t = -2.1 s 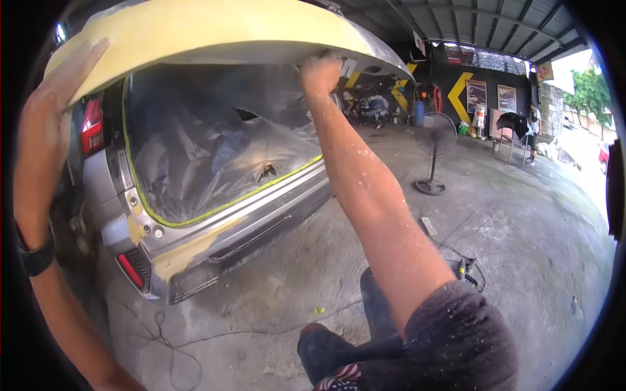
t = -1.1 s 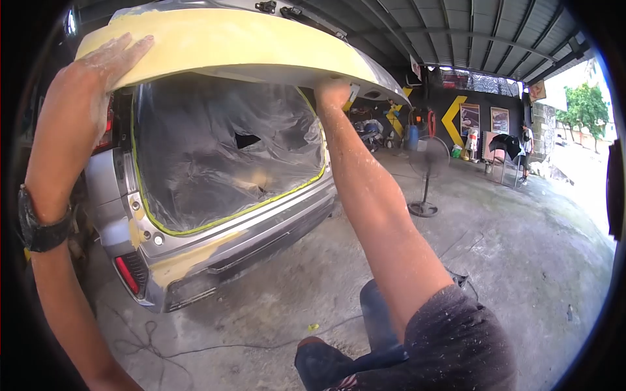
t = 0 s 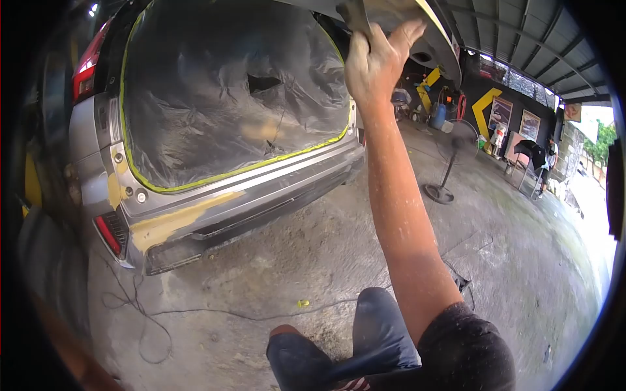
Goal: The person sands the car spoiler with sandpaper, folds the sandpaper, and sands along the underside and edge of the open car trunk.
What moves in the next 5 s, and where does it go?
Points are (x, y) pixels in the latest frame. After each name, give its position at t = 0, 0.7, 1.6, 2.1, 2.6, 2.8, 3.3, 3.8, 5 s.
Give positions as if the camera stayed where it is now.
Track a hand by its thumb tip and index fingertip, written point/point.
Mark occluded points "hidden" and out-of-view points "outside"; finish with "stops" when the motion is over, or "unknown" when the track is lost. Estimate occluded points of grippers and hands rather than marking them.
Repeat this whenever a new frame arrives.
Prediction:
small piece of sandpaper: (356, 18) (276, 199) (299, 283) (230, 226) (431, 111) (457, 42) (417, 46) (416, 18) (393, 16)
car trunk lid with yellow filler: (391, 20) outside hidden hidden (421, 39) stops
right hand: (361, 38)/(358, 24) (294, 203)/(277, 197) (338, 268)/(330, 264) (365, 188)/(362, 187) (330, 154)/(329, 146) stops

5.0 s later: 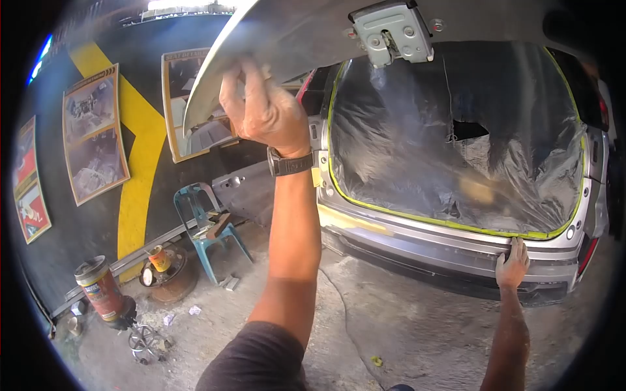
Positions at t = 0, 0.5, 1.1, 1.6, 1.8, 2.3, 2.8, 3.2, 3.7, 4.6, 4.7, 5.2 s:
small piece of sandpaper: (258, 68) (256, 73) (267, 63) (273, 122) (323, 217) (363, 316) (344, 343) (338, 358) (295, 145) (270, 58) (255, 70) (250, 79)
car trunk lid with yellow filler: (328, 27) (328, 27) (328, 27) (328, 27) (328, 27) (328, 27) (328, 27) (241, 82) (253, 61) (244, 61) (246, 54) (260, 48)
left hand: (256, 82)/(245, 56) (253, 78)/(249, 54) (262, 75)/(251, 54) (278, 121)/(277, 107) (322, 222)/(327, 212) (359, 323)/(366, 313) (314, 328)/(316, 320) (240, 81)/(202, 55) (213, 91)/(201, 62) (209, 95)/(202, 65) (210, 98)/(203, 66) (212, 101)/(203, 65)
right hand: (506, 256)/(517, 238) (505, 257)/(517, 238) (505, 257)/(516, 237) (506, 257)/(517, 237) (506, 256)/(517, 237) (403, 323)/(400, 311) (346, 340)/(344, 338) (336, 352)/(338, 350) (297, 148)/(296, 147) (254, 61)/(256, 54) (255, 67)/(254, 62) (249, 66)/(254, 64)

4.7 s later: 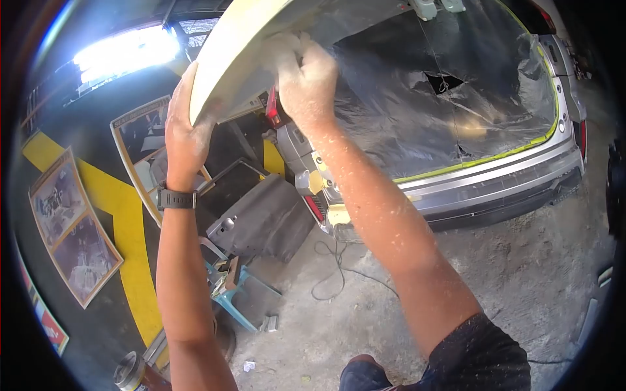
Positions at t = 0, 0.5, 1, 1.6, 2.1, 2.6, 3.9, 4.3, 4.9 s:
small piece of sandpaper: (284, 46) (282, 56) (284, 44) (235, 95) (289, 28) (283, 40) (343, 179) (321, 191) (324, 206)
car trunk lid with yellow filler: (269, 29) (284, 21) (289, 21) (275, 42) (252, 27) (303, 12) hidden outside outside
left hand: (218, 102)/(199, 67) (220, 106)/(199, 65) (208, 117)/(199, 66) (183, 103)/(200, 67) (190, 97)/(200, 65) (201, 96)/(203, 66) (176, 112)/(169, 104) (173, 119)/(159, 117) outside/(208, 12)
right hand: (285, 41)/(280, 38) (281, 39)/(281, 39) (273, 37)/(266, 39) (232, 78)/(228, 79) (308, 27)/(313, 20) (285, 35)/(273, 38) (345, 177)/(340, 173) (323, 185)/(320, 187) (323, 200)/(323, 203)

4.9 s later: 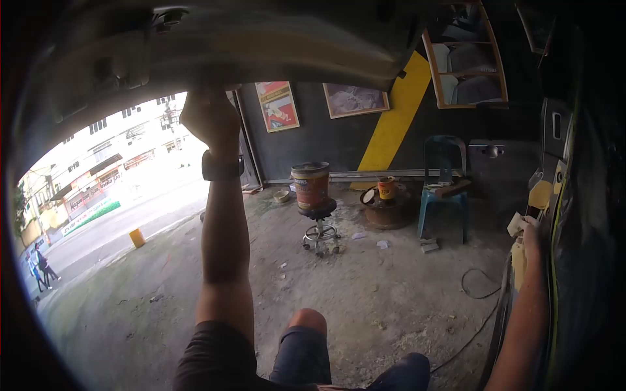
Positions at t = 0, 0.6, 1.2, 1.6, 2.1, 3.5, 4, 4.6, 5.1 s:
small piece of sandpaper: (516, 225) (422, 218) (474, 174) (481, 186) (485, 187) (491, 196) (433, 200) (418, 214) (405, 217)
car trunk lid with yellow filler: (215, 41) (215, 41) (215, 41) (215, 41) (215, 41) (215, 41) (215, 41) (215, 41) (250, 42)
left hand: (214, 74)/(225, 68) (422, 224)/(420, 217) (246, 90)/(261, 78) (239, 93)/(275, 71) (248, 97)/(289, 72) (317, 87)/(341, 73) (426, 199)/(421, 192) (412, 251)/(420, 225) (208, 72)/(188, 50)
right hand: (522, 219)/(519, 221) (432, 210)/(431, 209) (477, 167)/(472, 172) (487, 182)/(482, 188) (491, 184)/(486, 189) (492, 196)/(488, 200) (437, 194)/(437, 193) (420, 213)/(425, 214) (407, 212)/(406, 214)

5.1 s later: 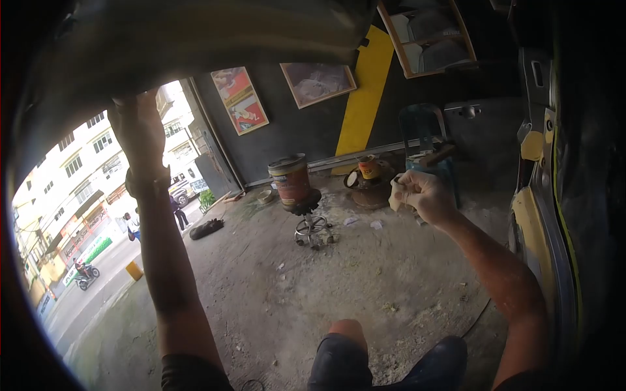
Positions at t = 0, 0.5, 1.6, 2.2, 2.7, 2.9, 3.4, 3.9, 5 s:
small piece of sandpaper: (396, 195) (323, 57) (310, 62) (296, 59) (295, 57) (293, 57) (301, 59) (312, 59) (292, 56)
car trunk lid with yellow filler: (186, 37) (234, 42) (164, 30) (157, 20) (163, 18) (162, 18) (159, 19) (161, 18) (165, 13)
left hand: (141, 79)/(121, 62) (177, 52)/(155, 44) (159, 81)/(174, 68) (155, 86)/(173, 66) (160, 91)/(176, 70) (161, 90)/(173, 68) (161, 94)/(174, 69) (166, 93)/(176, 72) (172, 98)/(182, 83)
right hand: (398, 190)/(397, 192) (320, 62)/(322, 58) (305, 64)/(299, 59) (303, 67)/(298, 58) (304, 68)/(300, 57) (299, 68)/(295, 55) (306, 69)/(302, 56) (305, 69)/(301, 58) (299, 67)/(293, 57)

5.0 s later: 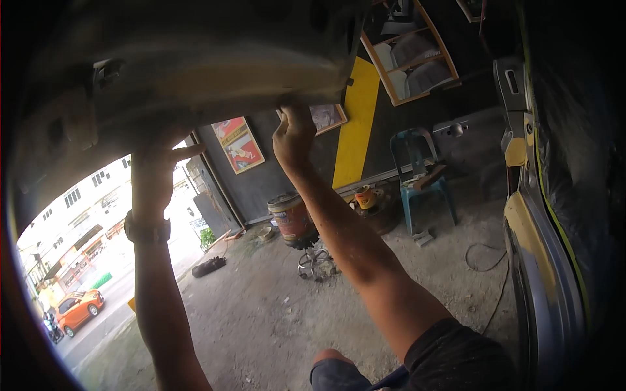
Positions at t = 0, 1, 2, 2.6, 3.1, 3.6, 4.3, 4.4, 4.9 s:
small piece of sandpaper: (287, 102) (289, 103) (271, 104) (282, 102) (310, 101) (314, 108) (332, 112) (318, 108) (316, 104)
car trunk lid with yellow filler: (186, 73) (185, 75) (183, 73) (187, 69) (202, 69) (207, 68) (214, 72) (211, 71) (216, 69)
left hand: (187, 143)/(195, 130) (177, 137)/(189, 120) (178, 139)/(187, 117) (175, 137)/(186, 117) (179, 130)/(187, 112) (175, 133)/(181, 116) (170, 133)/(178, 115) (169, 128)/(177, 111) (173, 134)/(179, 110)
right hand: (293, 112)/(288, 103) (283, 112)/(279, 103) (264, 118)/(262, 101) (266, 119)/(260, 102) (305, 110)/(303, 97) (315, 111)/(311, 102) (325, 113)/(322, 100) (320, 112)/(315, 100) (314, 112)/(311, 100)

